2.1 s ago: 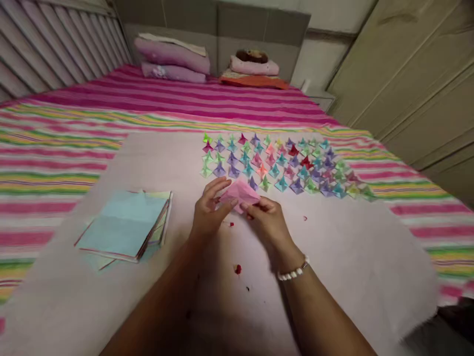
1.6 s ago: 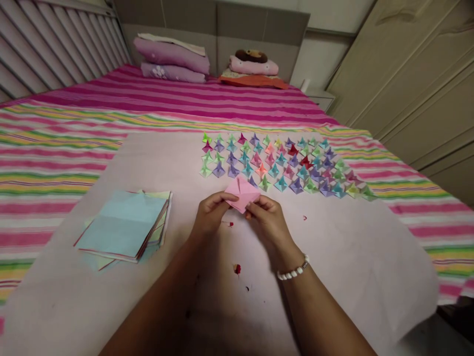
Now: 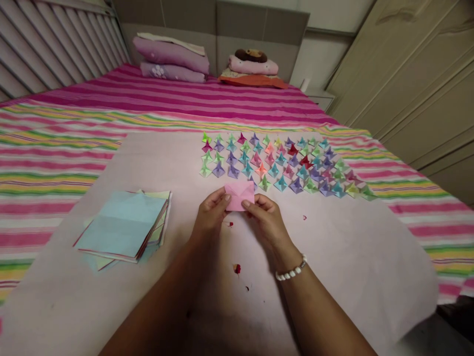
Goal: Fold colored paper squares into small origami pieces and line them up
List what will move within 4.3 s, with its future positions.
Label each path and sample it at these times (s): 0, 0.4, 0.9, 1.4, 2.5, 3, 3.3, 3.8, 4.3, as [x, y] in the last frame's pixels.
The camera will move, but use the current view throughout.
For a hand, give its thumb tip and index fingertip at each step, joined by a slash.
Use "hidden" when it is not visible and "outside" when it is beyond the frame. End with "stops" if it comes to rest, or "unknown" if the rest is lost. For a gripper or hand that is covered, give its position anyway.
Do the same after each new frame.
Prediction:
pink origami paper: [239, 196] [245, 206] [243, 200] [241, 209] [237, 210] [242, 205] stops
left hand: [234, 194]/[233, 187] [240, 200]/[244, 193] [228, 188]/[238, 194] [235, 203]/[237, 199] [237, 197]/[236, 197] [239, 200]/[244, 196] [237, 200]/[231, 199] [238, 200]/[230, 203] [237, 201]/[235, 200]
right hand: [244, 201]/[248, 207] [245, 211]/[243, 187] [245, 204]/[246, 201] [245, 205]/[247, 203] [240, 206]/[243, 208] [248, 197]/[245, 204] [248, 198]/[245, 205] [247, 197]/[246, 207] [240, 205]/[243, 205]

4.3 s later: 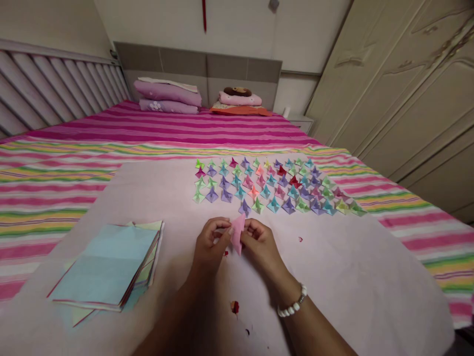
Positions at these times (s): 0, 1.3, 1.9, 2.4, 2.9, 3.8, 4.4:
pink origami paper: [238, 233] [229, 232] [234, 234] [241, 233] [242, 230] [233, 230] [227, 234]
left hand: [232, 228]/[230, 227] [230, 233]/[233, 224] [232, 232]/[230, 217] [236, 234]/[239, 224] [232, 242]/[246, 226] [234, 227]/[232, 227] [224, 221]/[227, 225]
right hand: [234, 233]/[237, 232] [238, 235]/[228, 231] [242, 233]/[233, 230] [245, 231]/[243, 227] [245, 227]/[243, 225] [230, 236]/[240, 241] [225, 243]/[233, 253]

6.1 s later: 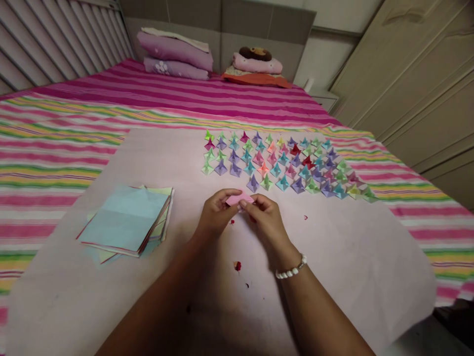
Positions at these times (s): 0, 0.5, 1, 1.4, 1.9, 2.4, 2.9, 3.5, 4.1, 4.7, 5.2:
left hand: [246, 204]/[240, 193] [236, 193]/[227, 185] [242, 198]/[241, 199] [247, 203]/[243, 204] [240, 201]/[242, 200] [236, 193]/[240, 202] [242, 200]/[235, 190] [235, 193]/[239, 202] [239, 197]/[240, 191] [243, 200]/[236, 201] [250, 205]/[244, 201]
right hand: [240, 201]/[244, 207] [249, 196]/[249, 206] [251, 197]/[246, 188] [247, 202]/[250, 203] [244, 202]/[247, 202] [245, 204]/[246, 200] [246, 201]/[243, 197] [246, 199]/[244, 202] [251, 195]/[247, 202] [250, 198]/[247, 201] [244, 205]/[243, 203]

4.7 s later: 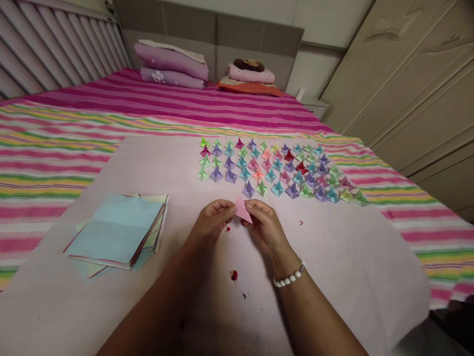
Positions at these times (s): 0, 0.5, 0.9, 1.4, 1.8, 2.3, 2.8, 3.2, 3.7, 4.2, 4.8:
pink origami paper: [242, 210] [241, 207] [240, 210] [245, 208] [239, 204] [235, 207] [235, 212] [233, 217] [235, 219] [239, 205] [237, 207]
left hand: [238, 207]/[232, 208] [245, 212]/[240, 207] [241, 214]/[236, 202] [239, 220]/[250, 208] [241, 212]/[241, 209] [239, 207]/[230, 194] [236, 203]/[232, 217] [237, 203]/[239, 216] [236, 205]/[232, 218] [232, 201]/[231, 202] [236, 208]/[231, 204]
right hand: [245, 205]/[242, 208] [239, 212]/[239, 210] [240, 211]/[237, 207] [247, 209]/[244, 203] [248, 201]/[245, 210] [236, 211]/[240, 210] [231, 215]/[236, 224] [234, 210]/[236, 227] [239, 209]/[239, 228] [238, 207]/[242, 219] [239, 209]/[242, 201]

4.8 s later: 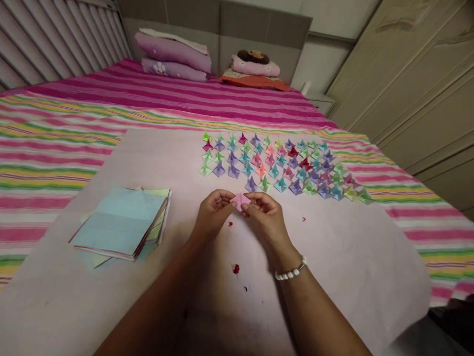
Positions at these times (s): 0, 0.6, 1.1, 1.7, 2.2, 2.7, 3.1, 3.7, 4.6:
left hand: [239, 203]/[234, 199] [239, 205]/[238, 204] [243, 205]/[234, 205] [243, 203]/[239, 209] [241, 199]/[238, 203] [244, 205]/[243, 203] [236, 198]/[238, 198] [238, 203]/[237, 201] [244, 206]/[238, 206]

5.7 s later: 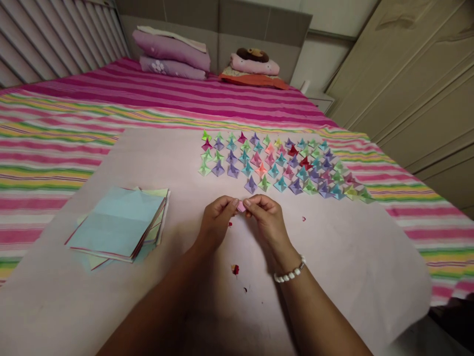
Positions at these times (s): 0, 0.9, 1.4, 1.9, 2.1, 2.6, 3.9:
left hand: [240, 200]/[240, 209] [236, 197]/[239, 214] [241, 208]/[250, 206] [238, 205]/[240, 205] [234, 203]/[236, 204] [232, 207]/[236, 208] [228, 207]/[229, 204]
right hand: [244, 201]/[247, 206] [246, 196]/[250, 215] [250, 194]/[256, 214] [250, 194]/[252, 218] [246, 198]/[246, 199] [238, 207]/[237, 209] [245, 212]/[242, 214]

